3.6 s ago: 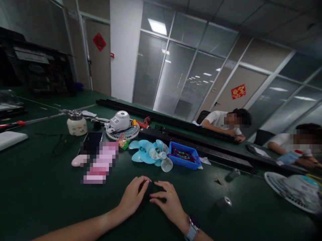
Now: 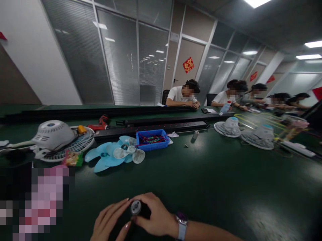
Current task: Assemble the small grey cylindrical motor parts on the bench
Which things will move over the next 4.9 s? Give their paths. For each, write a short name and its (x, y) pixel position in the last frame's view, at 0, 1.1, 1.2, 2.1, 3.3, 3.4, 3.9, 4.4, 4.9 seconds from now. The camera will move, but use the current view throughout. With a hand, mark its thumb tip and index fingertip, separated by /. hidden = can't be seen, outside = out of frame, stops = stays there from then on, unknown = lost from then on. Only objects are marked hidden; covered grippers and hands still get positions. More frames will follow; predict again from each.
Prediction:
small grey cylindrical motor: (135, 209) (160, 182) (179, 169) (194, 167) (194, 167) (194, 167) (194, 167) (185, 171) (134, 210)
left hand: (126, 224)/(129, 203) (127, 203)/(129, 192) (124, 200)/(126, 188) (116, 197)/(117, 191) (118, 198)/(117, 191) (117, 198)/(117, 192) (118, 198)/(119, 192) (119, 199)/(119, 192) (129, 211)/(134, 201)
right hand: (134, 223)/(131, 202) (157, 187)/(157, 178) (175, 174)/(176, 166) (128, 207)/(125, 200) (199, 164)/(199, 160) (199, 164)/(198, 160) (198, 163)/(197, 161) (184, 172)/(187, 163) (134, 221)/(135, 189)

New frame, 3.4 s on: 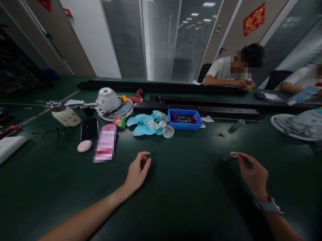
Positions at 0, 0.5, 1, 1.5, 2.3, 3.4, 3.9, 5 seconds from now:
small grey cylindrical motor: (229, 157) (229, 157) (218, 158) (163, 173) (162, 173) (232, 155) stops
left hand: (150, 159)/(149, 155) (150, 160)/(150, 155) (151, 160)/(150, 155) (159, 172)/(163, 166) (154, 163)/(157, 161) (152, 160)/(153, 150) (148, 158)/(148, 153) (149, 158)/(149, 153)
right hand: (238, 157)/(236, 152) (237, 155)/(234, 153) (215, 159)/(220, 151) (161, 180)/(164, 157) (160, 182)/(162, 161) (224, 155)/(242, 145) (156, 169)/(153, 162) (238, 151)/(236, 149)

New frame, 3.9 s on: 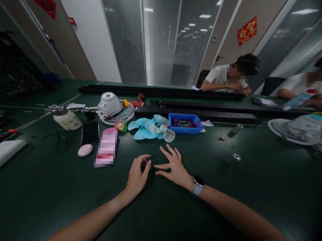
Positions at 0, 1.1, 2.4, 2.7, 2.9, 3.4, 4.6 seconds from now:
small grey cylindrical motor: (233, 159) (233, 159) (165, 174) (165, 174) (164, 174) (197, 157) (227, 157)
left hand: (149, 162)/(150, 157) (151, 163)/(151, 158) (164, 175)/(168, 171) (159, 169)/(162, 167) (156, 168)/(160, 165) (158, 170)/(161, 167) (151, 163)/(151, 159)
right hand: (157, 174)/(154, 167) (238, 155)/(236, 153) (164, 179)/(160, 165) (162, 181)/(159, 165) (162, 181)/(160, 164) (196, 162)/(199, 147) (157, 172)/(156, 169)

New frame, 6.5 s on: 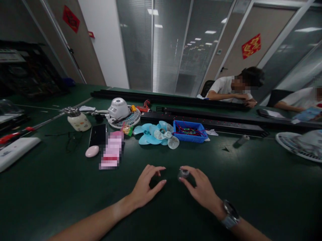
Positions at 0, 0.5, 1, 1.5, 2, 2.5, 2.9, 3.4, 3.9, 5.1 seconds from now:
small grey cylindrical motor: (183, 174) (168, 181) (168, 181) (228, 168) (234, 170) stops
left hand: (163, 181)/(165, 169) (165, 183)/(170, 177) (159, 172)/(163, 172) (160, 175)/(164, 170) (158, 172)/(162, 170) stops
right hand: (184, 179)/(183, 168) (168, 187)/(165, 172) (165, 189)/(164, 173) (223, 171)/(231, 158) (225, 171)/(232, 160) (163, 181)/(162, 178) (241, 166)/(242, 163) (240, 168)/(239, 166) (240, 170)/(242, 172) (242, 170)/(238, 165)

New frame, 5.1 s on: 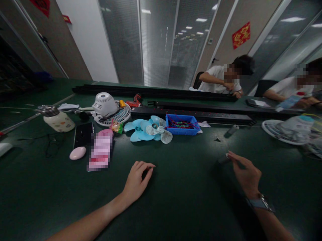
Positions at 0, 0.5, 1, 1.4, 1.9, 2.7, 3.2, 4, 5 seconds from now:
small grey cylindrical motor: (224, 159) (224, 159) (177, 172) (161, 180) (162, 181) (193, 164) (223, 159) stops
left hand: (152, 169)/(155, 167) (151, 170)/(155, 167) (155, 176)/(158, 168) (158, 180)/(163, 175) (158, 179)/(162, 177) (155, 175)/(158, 169) (146, 170)/(150, 176) (147, 173)/(146, 184) (148, 174)/(145, 186)
right hand: (232, 158)/(229, 154) (221, 160)/(233, 149) (171, 178)/(172, 160) (157, 190)/(158, 171) (156, 190)/(160, 179) (188, 169)/(192, 161) (217, 160)/(223, 155) (156, 178)/(155, 173) (228, 158)/(228, 156)

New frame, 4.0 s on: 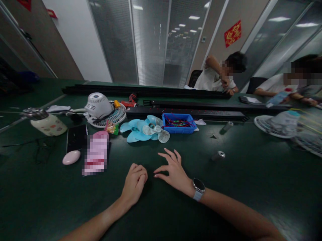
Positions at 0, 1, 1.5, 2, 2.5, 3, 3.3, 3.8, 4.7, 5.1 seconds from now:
small grey cylindrical motor: (218, 156) (218, 156) (219, 157) (192, 160) (161, 178) (162, 178) (161, 178) (201, 154) (216, 152) (216, 152)
tiny dark metal motor part: hidden hidden hidden hidden hidden hidden (156, 168) (156, 171) (156, 176) (154, 174)
left hand: (145, 174)/(145, 185) (147, 175)/(144, 187) (147, 176)/(145, 186) (147, 176)/(145, 187) (156, 180)/(162, 171) (161, 178)/(163, 175) (153, 169)/(155, 167) (153, 174)/(156, 167) (146, 173)/(147, 181) (146, 173)/(148, 180)
right hand: (156, 178)/(154, 173) (225, 154)/(225, 152) (217, 159)/(219, 154) (191, 164)/(192, 159) (159, 186)/(164, 178) (159, 186)/(164, 177) (159, 187)/(163, 176) (200, 157)/(203, 153) (162, 182)/(157, 169) (156, 175)/(154, 172)

